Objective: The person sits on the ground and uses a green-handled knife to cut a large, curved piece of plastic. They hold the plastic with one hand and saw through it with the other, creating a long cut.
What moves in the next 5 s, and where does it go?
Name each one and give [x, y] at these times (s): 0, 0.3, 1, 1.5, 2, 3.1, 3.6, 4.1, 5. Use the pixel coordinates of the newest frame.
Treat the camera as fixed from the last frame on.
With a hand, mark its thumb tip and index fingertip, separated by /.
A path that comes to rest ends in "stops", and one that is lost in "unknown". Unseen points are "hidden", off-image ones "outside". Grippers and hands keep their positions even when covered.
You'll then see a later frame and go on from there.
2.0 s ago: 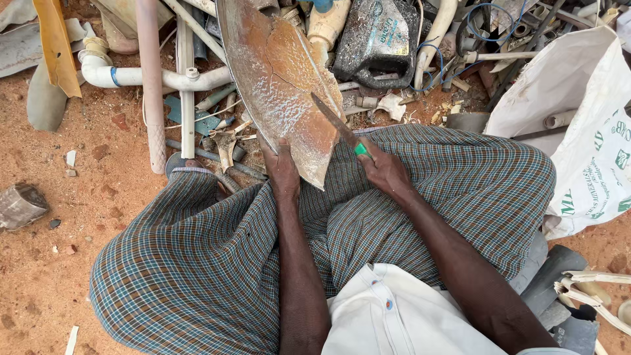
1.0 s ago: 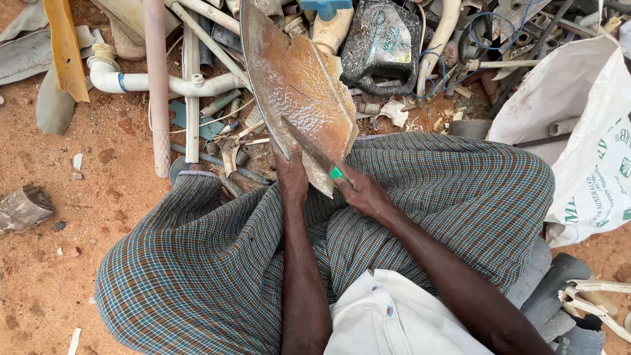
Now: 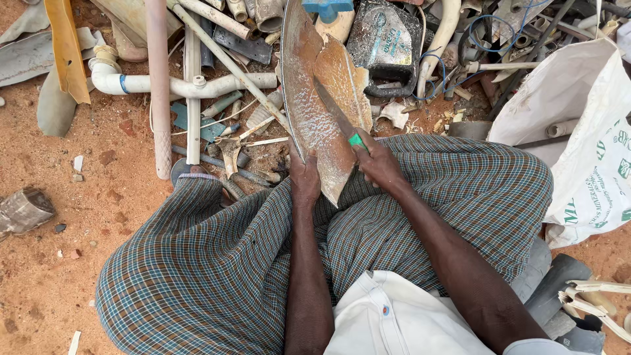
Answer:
large curved brown plastic piece: [321, 99] [321, 97] [304, 100] [319, 111] [318, 113] [313, 107] [314, 113] [314, 111] [315, 119]
green-handled knife: [344, 123] [368, 121] [496, 119] hidden hidden [354, 138] [325, 138] [326, 127] [316, 161]
left hand: [313, 150]/[291, 136] [311, 148]/[289, 136] [298, 150]/[276, 142] [307, 154]/[285, 145] [307, 150]/[286, 140] [304, 152]/[282, 141] [306, 157]/[284, 145] [309, 158]/[285, 144] [307, 161]/[283, 151]
right hand: [362, 149]/[367, 128] [372, 148]/[382, 127] [447, 162]/[443, 135] outside/[628, 267] [627, 344]/[624, 293] [358, 173]/[362, 147] [341, 169]/[341, 143] [343, 167]/[342, 140] [345, 172]/[334, 150]

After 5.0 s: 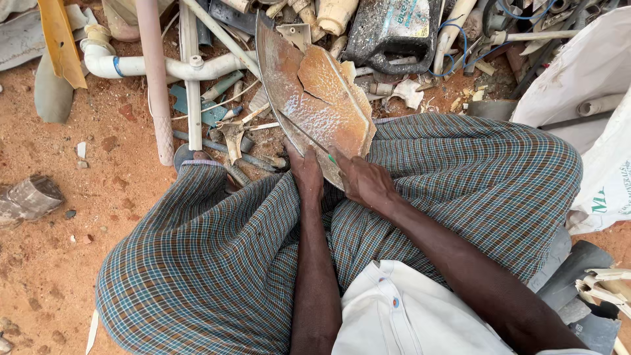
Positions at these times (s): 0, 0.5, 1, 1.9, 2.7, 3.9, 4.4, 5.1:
large curved brown plastic piece: [315, 99] [314, 99] [313, 97] [311, 105] [314, 84] [319, 87] [317, 86] [316, 75]
green-handled knife: [317, 145] [338, 132] [341, 124] [324, 145] [326, 132] [336, 109] [336, 111] [348, 102]
left hand: [309, 145]/[283, 135] [298, 139]/[285, 129] [287, 120]/[279, 126] [296, 131]/[283, 128] [301, 121]/[287, 110] [300, 126]/[285, 113] [297, 125]/[276, 109] [299, 121]/[282, 106]
right hand: [348, 155]/[336, 132] [362, 151]/[352, 134] [365, 156]/[356, 137] [340, 164]/[334, 137] [343, 159]/[340, 125] [354, 140]/[352, 104] [352, 142]/[348, 108] [348, 145]/[344, 110]

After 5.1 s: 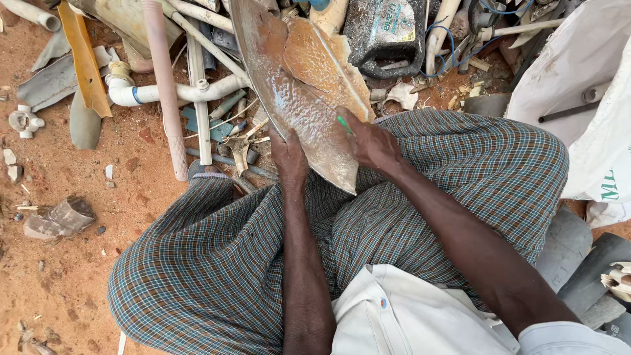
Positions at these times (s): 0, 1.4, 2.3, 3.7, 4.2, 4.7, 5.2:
large curved brown plastic piece: [303, 91] [301, 97] [296, 100] [296, 103] [288, 101] [289, 99] [280, 103]
green-handled knife: [331, 111] [323, 116] [320, 127] [317, 128] [310, 148] [310, 123] [307, 145]
left hand: [290, 134]/[275, 122] [290, 143]/[271, 129] [292, 146]/[267, 134] [292, 148]/[269, 134] [292, 146]/[267, 139] [290, 147]/[265, 135] [288, 147]/[263, 141]
right hand: [336, 151]/[328, 119] [344, 158]/[339, 126] [340, 168]/[337, 135] [338, 168]/[335, 141] [338, 166]/[327, 136] stops

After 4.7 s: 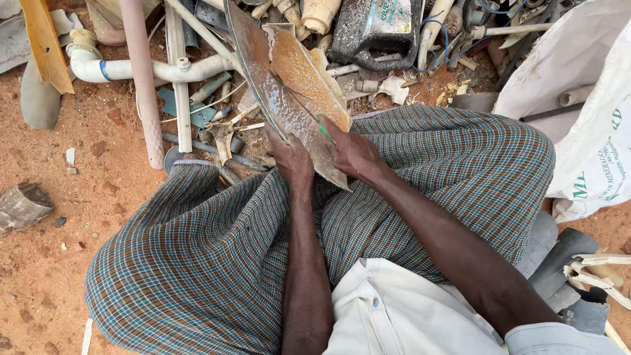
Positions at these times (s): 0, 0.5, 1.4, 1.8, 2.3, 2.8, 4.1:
green-handled knife: [310, 115] [305, 138] [297, 137] [301, 138] [320, 108] [310, 116] [307, 71]
left hand: [287, 138]/[261, 124] [285, 138]/[259, 130] [287, 141]/[262, 130] [288, 144]/[263, 132] [291, 144]/[266, 129] [285, 139]/[259, 128] [312, 132]/[280, 109]
right hand: [329, 161]/[326, 130] [331, 164]/[323, 131] [330, 159]/[317, 125] [327, 156]/[318, 126] [328, 152]/[325, 122] [324, 145]/[327, 108] [315, 112]/[318, 81]

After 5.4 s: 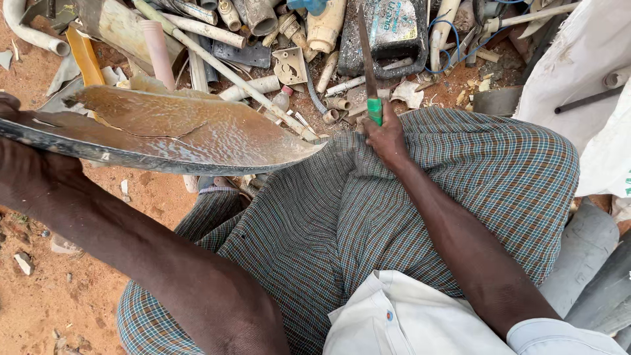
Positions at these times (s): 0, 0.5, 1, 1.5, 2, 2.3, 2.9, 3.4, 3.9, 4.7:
large curved brown plastic piece: [163, 128] [257, 115] [262, 134] [274, 145] [281, 166] [282, 180] [274, 119] [279, 110] [275, 118] [288, 99]
green-handled knife: [372, 84] [351, 100] [329, 137] [322, 158] [323, 163] [321, 161] [354, 92] [330, 133] [338, 153] [356, 171]
left hand: outside/[22, 109] [176, 106]/[190, 118] [180, 161]/[175, 149] [212, 174]/[225, 164] [236, 201]/[251, 196] [241, 223]/[250, 212] [281, 183]/[283, 177] [281, 181]/[286, 181] [280, 177]/[269, 164] [294, 164]/[287, 149]
right hand: [365, 120]/[372, 105] [356, 133]/[360, 120] [341, 170]/[347, 143] [345, 182]/[340, 155] [353, 185]/[342, 162] [346, 181]/[338, 156] [367, 134]/[373, 100] [348, 177]/[350, 163] [368, 179]/[360, 153] [375, 183]/[368, 168]

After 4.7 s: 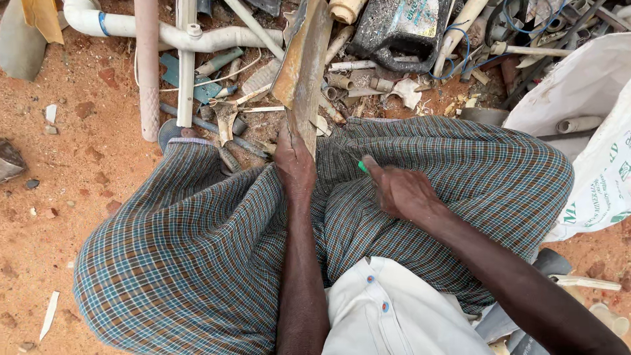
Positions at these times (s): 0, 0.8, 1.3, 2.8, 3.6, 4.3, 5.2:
large curved brown plastic piece: [304, 64] [292, 68] [288, 63] [277, 60] [288, 70] [286, 64] [284, 60]
green-handled knife: [355, 160] [337, 82] [331, 81] [329, 78] [337, 94] [339, 77] [340, 63]
left hand: [294, 139]/[287, 121] [286, 132]/[283, 120] [284, 131]/[280, 114] [278, 131]/[276, 117] [276, 130]/[276, 117] [280, 129]/[277, 113] [293, 128]/[292, 119]
right hand: [374, 176]/[367, 160] [349, 91]/[355, 95] [352, 111]/[351, 94] [343, 97]/[357, 117] [365, 120]/[357, 95] [360, 100]/[354, 74] [370, 73]/[354, 59]

